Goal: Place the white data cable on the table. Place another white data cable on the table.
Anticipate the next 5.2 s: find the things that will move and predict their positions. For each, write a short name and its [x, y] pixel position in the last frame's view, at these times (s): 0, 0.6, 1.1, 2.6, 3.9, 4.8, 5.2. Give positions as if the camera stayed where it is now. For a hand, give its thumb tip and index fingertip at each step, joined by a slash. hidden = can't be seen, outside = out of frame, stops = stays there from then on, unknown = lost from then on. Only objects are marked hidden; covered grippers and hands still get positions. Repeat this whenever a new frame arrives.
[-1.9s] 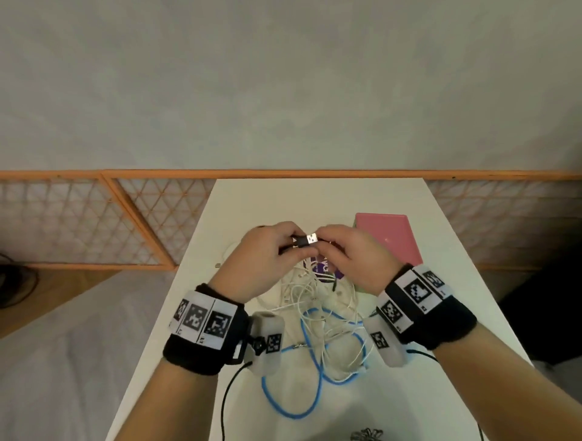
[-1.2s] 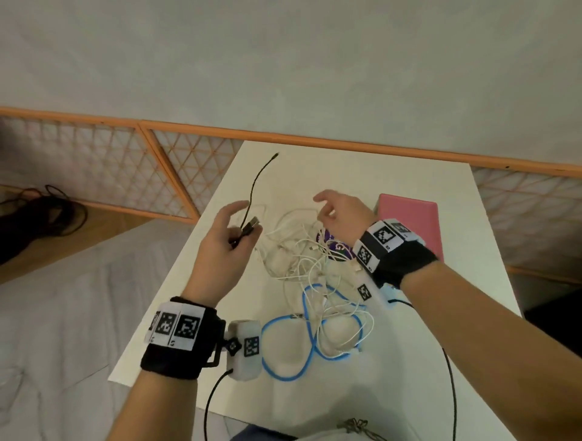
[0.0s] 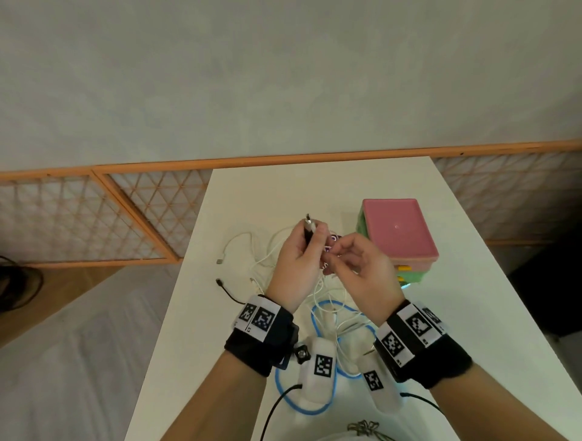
black data cable: [238, 299] [297, 236] hidden [235, 268] [268, 285] [276, 316] [249, 278]
white data cable: [324, 259] [312, 236] [301, 196] [283, 189] [273, 270] [291, 289] [295, 299]
white data cable: hidden hidden hidden hidden hidden [377, 326] [385, 317]
left hand: [322, 225]/[328, 236] [331, 240]/[322, 246] [272, 201]/[243, 153] [225, 182]/[239, 184] [278, 199]/[276, 209] [295, 225]/[286, 259] [313, 235]/[309, 266]
right hand: [327, 255]/[331, 252] [321, 228]/[326, 238] [340, 222]/[337, 235] [364, 231]/[359, 247] [276, 265]/[264, 268] [402, 312]/[396, 317] [390, 318]/[384, 316]

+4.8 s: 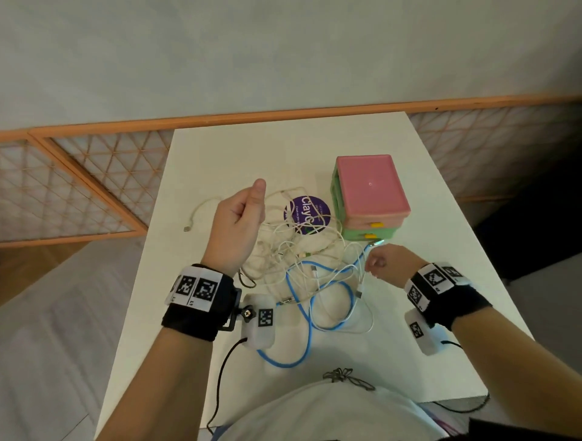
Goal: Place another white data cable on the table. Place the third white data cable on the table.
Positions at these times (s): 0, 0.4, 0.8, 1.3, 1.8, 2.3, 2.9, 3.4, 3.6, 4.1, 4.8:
black data cable: [244, 278] [213, 242] [213, 244] [208, 231] [206, 242] [204, 252] [184, 244] [213, 236] [210, 246] [200, 250] [189, 244]
white data cable: [259, 250] [264, 260] [238, 230] [231, 237] [224, 244] [180, 222] [197, 172] [193, 192] [192, 199] [189, 224] [185, 255]
white data cable: [350, 282] [358, 273] [337, 236] [274, 210] [283, 167] [225, 119] [218, 134] [245, 145] [232, 163] [144, 173] [168, 171]
white data cable: hidden hidden hidden hidden hidden hidden hidden hidden hidden [249, 233] [259, 209]
left hand: [260, 182]/[253, 219] [281, 192]/[277, 225] [331, 196]/[325, 187] [250, 141]/[261, 163] [291, 189]/[282, 196] [169, 162]/[166, 175] [143, 113]/[150, 138] [237, 143]/[228, 154] [191, 152]/[182, 167] [205, 181]/[207, 199] [222, 197]/[234, 215]
right hand: [374, 267]/[369, 272] [363, 274]/[357, 272] [328, 211]/[322, 204] [285, 220]/[282, 226] [288, 157]/[279, 163] [291, 165]/[292, 180] [283, 159]/[288, 175] [260, 155]/[273, 168] [281, 190]/[296, 206] [251, 227]/[256, 231] [275, 215]/[268, 214]

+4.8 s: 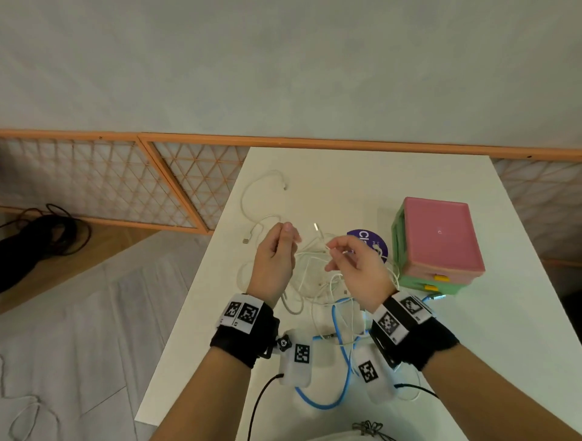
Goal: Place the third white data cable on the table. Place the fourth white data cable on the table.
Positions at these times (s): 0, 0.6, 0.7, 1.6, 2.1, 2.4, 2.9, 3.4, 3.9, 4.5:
black data cable: [257, 269] [251, 264] [269, 272] [264, 267] hidden hidden hidden hidden hidden hidden
white data cable: [246, 273] [233, 244] [243, 261] hidden hidden hidden [283, 236] hidden hidden hidden
white data cable: [247, 195] [248, 199] hidden hidden hidden [258, 192] [282, 182] [249, 196] [253, 194] [256, 191]
white data cable: [320, 241] [308, 256] [312, 257] [336, 191] [346, 193] [352, 240] [328, 214] [183, 215] [253, 193] [202, 251]
left hand: [289, 225]/[296, 243] [203, 130]/[207, 167] [297, 182]/[298, 177] [304, 171]/[294, 181] [306, 169]/[295, 177] [354, 222]/[356, 189] [279, 184]/[270, 190] [350, 235]/[343, 222] [313, 203]/[305, 170] [316, 230]/[310, 234]
right hand: [334, 250]/[328, 247] [360, 243]/[352, 257] [345, 233]/[339, 245] [367, 213]/[361, 231] [366, 220]/[361, 239] [361, 230]/[363, 252] [378, 259]/[379, 274] [351, 235]/[366, 251] [350, 189]/[346, 191] [373, 299]/[370, 295]

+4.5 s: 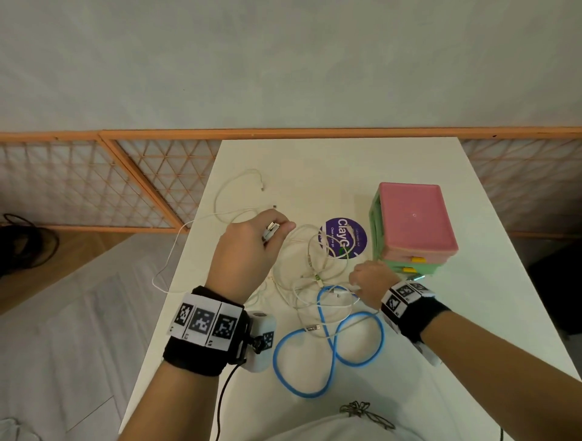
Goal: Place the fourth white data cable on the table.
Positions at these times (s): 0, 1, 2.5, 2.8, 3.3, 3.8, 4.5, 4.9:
black data cable: hidden [217, 280] [202, 247] [242, 242] [258, 257] [269, 267] [266, 261] [278, 260]
white data cable: hidden [239, 222] [229, 230] [249, 227] [257, 228] [262, 228] hidden hidden
white data cable: [226, 186] [222, 188] [226, 181] [252, 173] hidden hidden hidden hidden
white data cable: [171, 255] [167, 260] [239, 215] [218, 216] [183, 218] [186, 215] [189, 213] [192, 214]
white data cable: [341, 291] [337, 261] [312, 248] [291, 242] [305, 242] [302, 200] [341, 228] [339, 202]
left hand: [291, 223]/[286, 227] [328, 220]/[319, 238] [137, 117]/[162, 146] [188, 102]/[210, 132] [311, 184]/[314, 176] [240, 151]/[231, 146] [289, 180]/[287, 142] [314, 183]/[303, 183]
right hand: [355, 286]/[352, 282] [382, 254]/[354, 247] [387, 249]/[375, 252] [326, 266]/[316, 235] [343, 233]/[346, 257] [358, 240]/[356, 253] [362, 247]/[359, 258] [379, 252]/[370, 255]

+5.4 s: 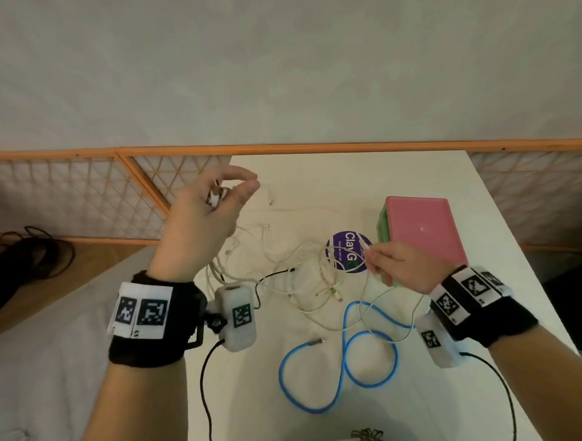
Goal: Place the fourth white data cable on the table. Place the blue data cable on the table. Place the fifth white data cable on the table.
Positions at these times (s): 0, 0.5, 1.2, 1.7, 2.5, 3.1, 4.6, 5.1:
black data cable: [264, 280] [242, 320] [262, 290] [268, 294] [277, 301] [256, 307] [236, 306] [246, 305]
white data cable: [238, 259] [207, 297] [242, 288] [242, 259] [244, 270] hidden hidden [209, 279]
white data cable: hidden [222, 209] [249, 193] [241, 199] [254, 195] hidden [229, 211] [221, 216]
white data cable: [215, 235] [230, 241] [250, 229] [205, 229] hidden hidden hidden [194, 232]
white data cable: [314, 214] [280, 208] [307, 209] [316, 208] [313, 215] [318, 222] [306, 216] [307, 213]
blue data cable: [344, 359] [344, 359] [341, 365] [340, 331] [327, 281] [317, 209] [255, 289] [263, 301]
white data cable: hidden hidden hidden hidden [330, 352] [330, 352] [309, 341] [296, 274]
left hand: [252, 179]/[253, 175] [167, 199]/[177, 227] [217, 195]/[236, 214] [320, 251]/[316, 257] [240, 180]/[234, 180] [259, 200]/[236, 145] [261, 229]/[249, 242] [285, 246]/[281, 260]
right hand: [363, 252]/[375, 273] [327, 229]/[316, 226] [320, 346]/[317, 336] [331, 282]/[330, 273] [348, 282]/[351, 298] [362, 228]/[359, 246] [295, 314]/[298, 309] [299, 280]/[304, 279]

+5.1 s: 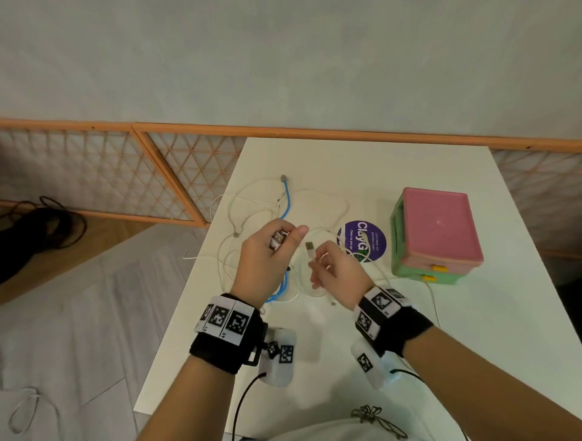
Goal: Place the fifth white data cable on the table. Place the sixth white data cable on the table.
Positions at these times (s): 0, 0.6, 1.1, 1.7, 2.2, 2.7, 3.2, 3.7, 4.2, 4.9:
black data cable: [263, 281] [280, 279] [260, 274] [265, 267] [258, 263] [250, 259] [260, 275] [290, 291] [314, 281] [364, 286]
white data cable: [226, 255] [252, 274] hidden hidden hidden hidden hidden [250, 220] [267, 210] [277, 211]
white data cable: [241, 193] hidden hidden hidden hidden hidden hidden [251, 176] [256, 178] [264, 181]
white data cable: [214, 207] hidden hidden [223, 202] [224, 202] [226, 196] [227, 191] [228, 186] [230, 190] [224, 197]
white data cable: [327, 195] [329, 194] [338, 195] hidden hidden [339, 193] [337, 189] [336, 182] hidden hidden
blue data cable: [282, 277] [278, 247] [286, 257] [295, 257] [304, 261] [288, 247] [293, 253] [309, 265] [292, 222] [343, 259]
white data cable: [312, 256] [313, 254] [349, 181] [354, 199] [373, 202] [336, 189] [327, 146] [269, 136] [279, 130] [284, 130]
white data cable: [330, 257] [330, 257] [330, 257] [330, 257] [330, 257] [330, 257] [330, 257] [341, 263] [367, 216] [388, 220]
left hand: [302, 227]/[297, 241] [234, 155]/[240, 180] [308, 162]/[296, 184] [323, 168]/[302, 190] [357, 214]/[370, 163] [286, 154]/[271, 176] [304, 180]/[302, 176] [341, 219]/[328, 227] [362, 197]/[353, 183] [404, 150]/[403, 157]
right hand: [312, 263]/[316, 263] [348, 276]/[343, 286] [379, 213]/[373, 229] [392, 227]/[392, 238] [388, 227]/[379, 238] [387, 243]/[380, 255] [342, 155]/[328, 133] [364, 254]/[362, 241] [350, 231]/[359, 228] [343, 228]/[341, 231]

